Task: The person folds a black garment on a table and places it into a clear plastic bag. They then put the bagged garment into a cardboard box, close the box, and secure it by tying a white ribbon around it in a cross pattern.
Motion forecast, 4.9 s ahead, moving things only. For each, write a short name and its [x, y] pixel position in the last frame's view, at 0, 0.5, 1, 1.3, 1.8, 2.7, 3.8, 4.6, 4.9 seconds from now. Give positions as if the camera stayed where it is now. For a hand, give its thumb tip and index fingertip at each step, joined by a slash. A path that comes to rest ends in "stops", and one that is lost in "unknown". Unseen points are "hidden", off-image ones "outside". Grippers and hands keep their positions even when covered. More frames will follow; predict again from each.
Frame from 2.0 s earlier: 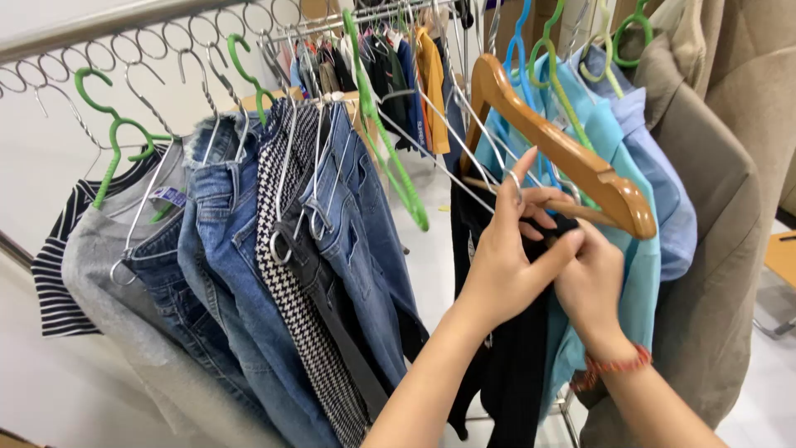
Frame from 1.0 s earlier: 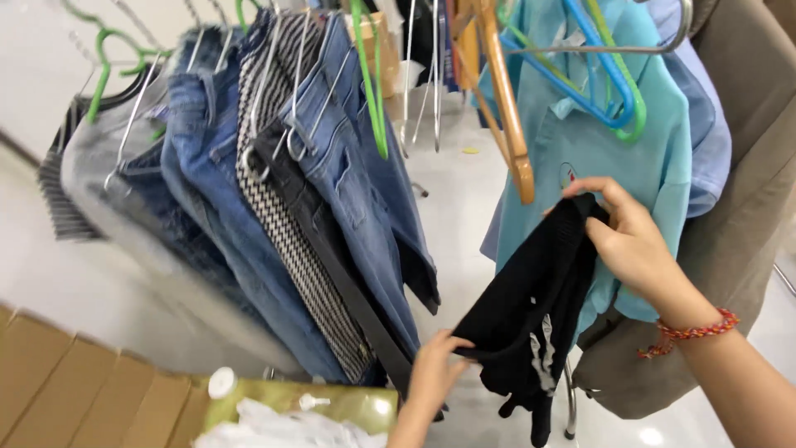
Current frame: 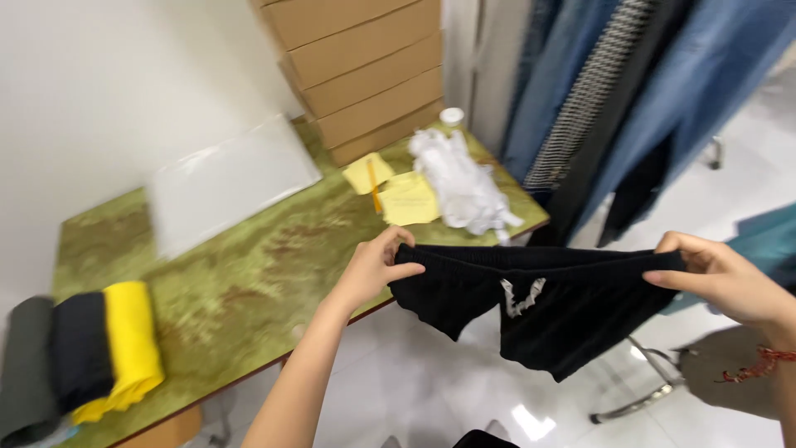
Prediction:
black drawstring shorts: [529, 299] [379, 327] [284, 348] [226, 334] [285, 298] [384, 283] [293, 294] [225, 232] [234, 206]
left hand: [421, 269]/[411, 252] [304, 307]/[314, 304] [282, 318]/[291, 299] [258, 343]/[258, 298] [230, 315]/[240, 303] [316, 346]/[313, 355] [246, 393]/[248, 392] [191, 322]/[194, 325] [193, 287]/[198, 292]
right hand: [648, 276]/[661, 274] [439, 267]/[431, 260] [299, 295]/[298, 272] [241, 336]/[238, 290] [311, 234]/[307, 208] [400, 206]/[411, 180] [276, 226]/[275, 193] [188, 97]/[184, 78] [217, 90]/[214, 78]

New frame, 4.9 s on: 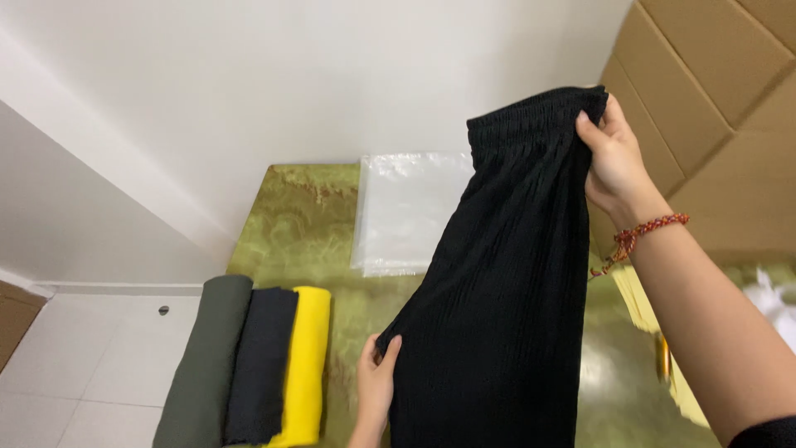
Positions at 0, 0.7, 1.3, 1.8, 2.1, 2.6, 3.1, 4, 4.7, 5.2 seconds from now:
black drawstring shorts: [510, 280] [474, 250] [484, 254] [483, 265] [485, 276] [489, 301] [485, 315] [477, 369] [481, 404] [501, 381]
left hand: [398, 339]/[397, 343] [397, 293]/[395, 298] [457, 295]/[450, 289] [447, 300]/[449, 289] [449, 300]/[446, 282] [452, 305]/[449, 286] [427, 257]/[457, 291] [409, 328]/[410, 323] [440, 362]/[424, 306] [444, 334]/[451, 295]
right hand: [576, 116]/[581, 98] [465, 174]/[469, 152] [472, 175]/[473, 161] [471, 200]/[472, 181] [471, 213]/[471, 196] [477, 249]/[478, 217] [499, 301]/[482, 277] [529, 332]/[505, 313] [511, 375]/[514, 320] [539, 326]/[526, 289]

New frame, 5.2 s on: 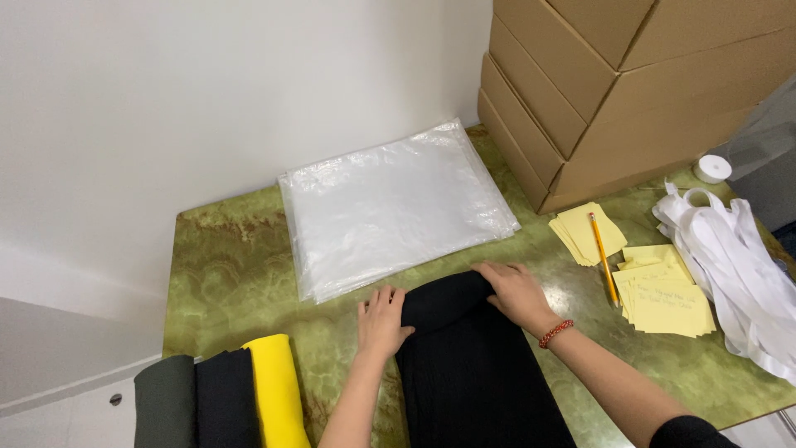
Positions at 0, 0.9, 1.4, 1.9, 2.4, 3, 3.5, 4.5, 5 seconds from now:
black drawstring shorts: [470, 361] [475, 383] [473, 390] [477, 411] [474, 410] outside [472, 432] [466, 437] outside
left hand: [408, 332]/[405, 293] [433, 358]/[414, 304] [423, 350]/[426, 325] [446, 374]/[440, 340] [439, 392]/[426, 330] [435, 420]/[440, 401] [440, 442]/[416, 370] [425, 433]/[418, 393] outside/[411, 399]
right hand: [492, 299]/[473, 268] [486, 337]/[473, 301] [499, 341]/[471, 309] [487, 362]/[480, 331] [481, 360]/[464, 320] [490, 404]/[480, 388] [487, 405]/[471, 349] [490, 416]/[483, 381] outside/[488, 376]

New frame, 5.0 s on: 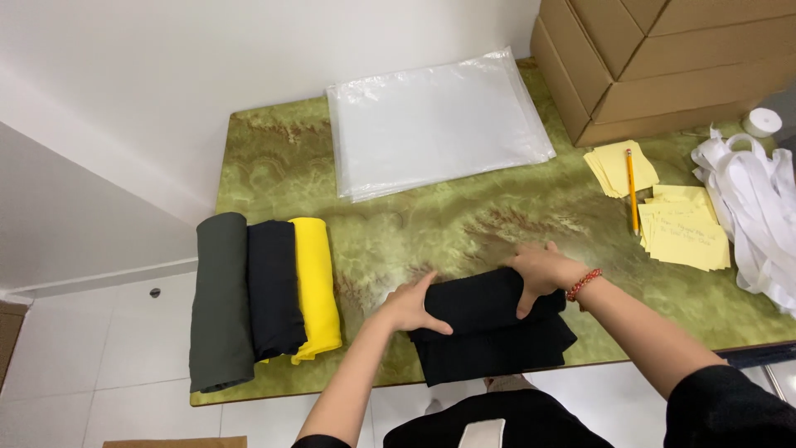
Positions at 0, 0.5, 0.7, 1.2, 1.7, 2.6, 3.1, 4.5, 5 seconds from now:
black drawstring shorts: [488, 321] [480, 286] [481, 297] [442, 293] [331, 291] [356, 278] [366, 274] [679, 246] [696, 237]
left hand: [453, 339]/[435, 277] [444, 325]/[439, 276] [459, 329]/[445, 294] [444, 334]/[430, 285] [381, 307]/[358, 273] [400, 321]/[389, 291] [395, 293]/[368, 262] [530, 276]/[521, 252] [549, 241]/[539, 221]
right hand: [517, 323]/[507, 271] [508, 309]/[509, 258] [525, 306]/[516, 274] [476, 292]/[464, 238] [381, 331]/[361, 292] [484, 335]/[483, 307] [560, 327]/[555, 300] [616, 259]/[683, 238] [610, 234]/[641, 193]

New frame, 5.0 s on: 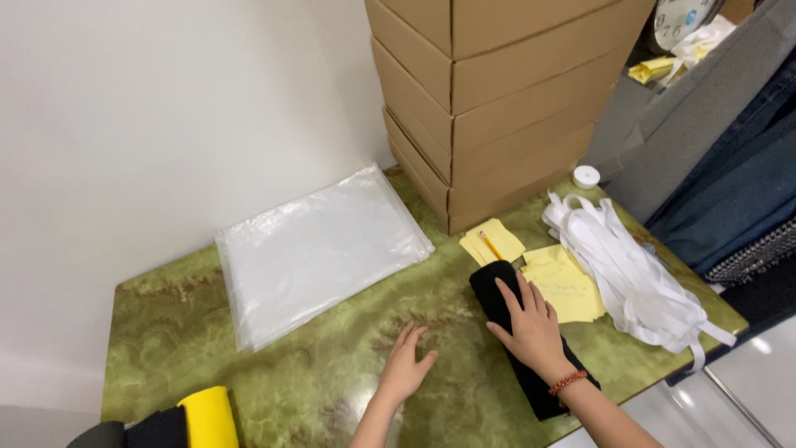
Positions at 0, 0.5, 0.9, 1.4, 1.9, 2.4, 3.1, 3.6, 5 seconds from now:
black drawstring shorts: [529, 336] [518, 323] stops
left hand: [437, 351]/[427, 328] [423, 291]/[423, 273] [394, 269]/[401, 279] [332, 206]/[313, 167] [268, 51]/outside outside outside outside outside
right hand: [489, 324]/[499, 281] [496, 282]/[501, 273] [505, 231]/[509, 231] [535, 37]/outside outside outside unknown

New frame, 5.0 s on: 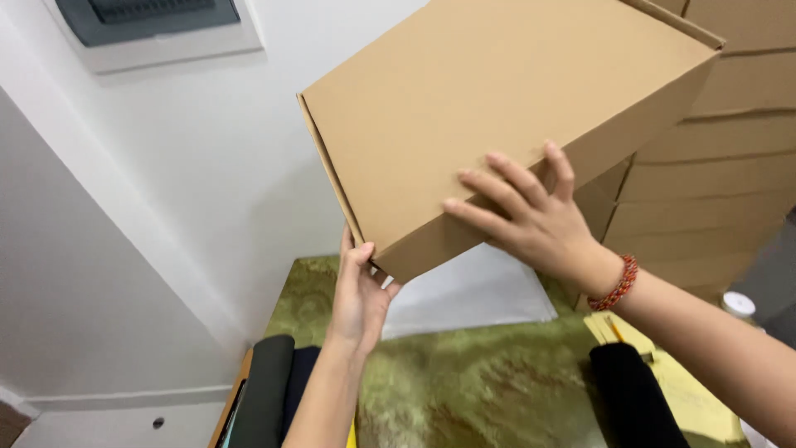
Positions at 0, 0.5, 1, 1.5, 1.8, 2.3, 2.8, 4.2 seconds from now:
brown cardboard box with hinged lid: [504, 124] [479, 330] [496, 349] [483, 302] [472, 282] [462, 261] [465, 271] [460, 289]
left hand: [370, 243]/[354, 211] [386, 371]/[375, 356] [385, 385]/[389, 374] [389, 355]/[384, 343] [387, 358]/[387, 346] [390, 374]/[387, 373] [392, 372]/[387, 372] [385, 347]/[379, 343]
right hand: [477, 213]/[448, 199] [520, 381]/[495, 356] [533, 381]/[493, 354] [513, 235]/[476, 224] [470, 202]/[455, 189] [472, 181]/[461, 156] [454, 291]/[444, 265] [559, 370]/[574, 358]

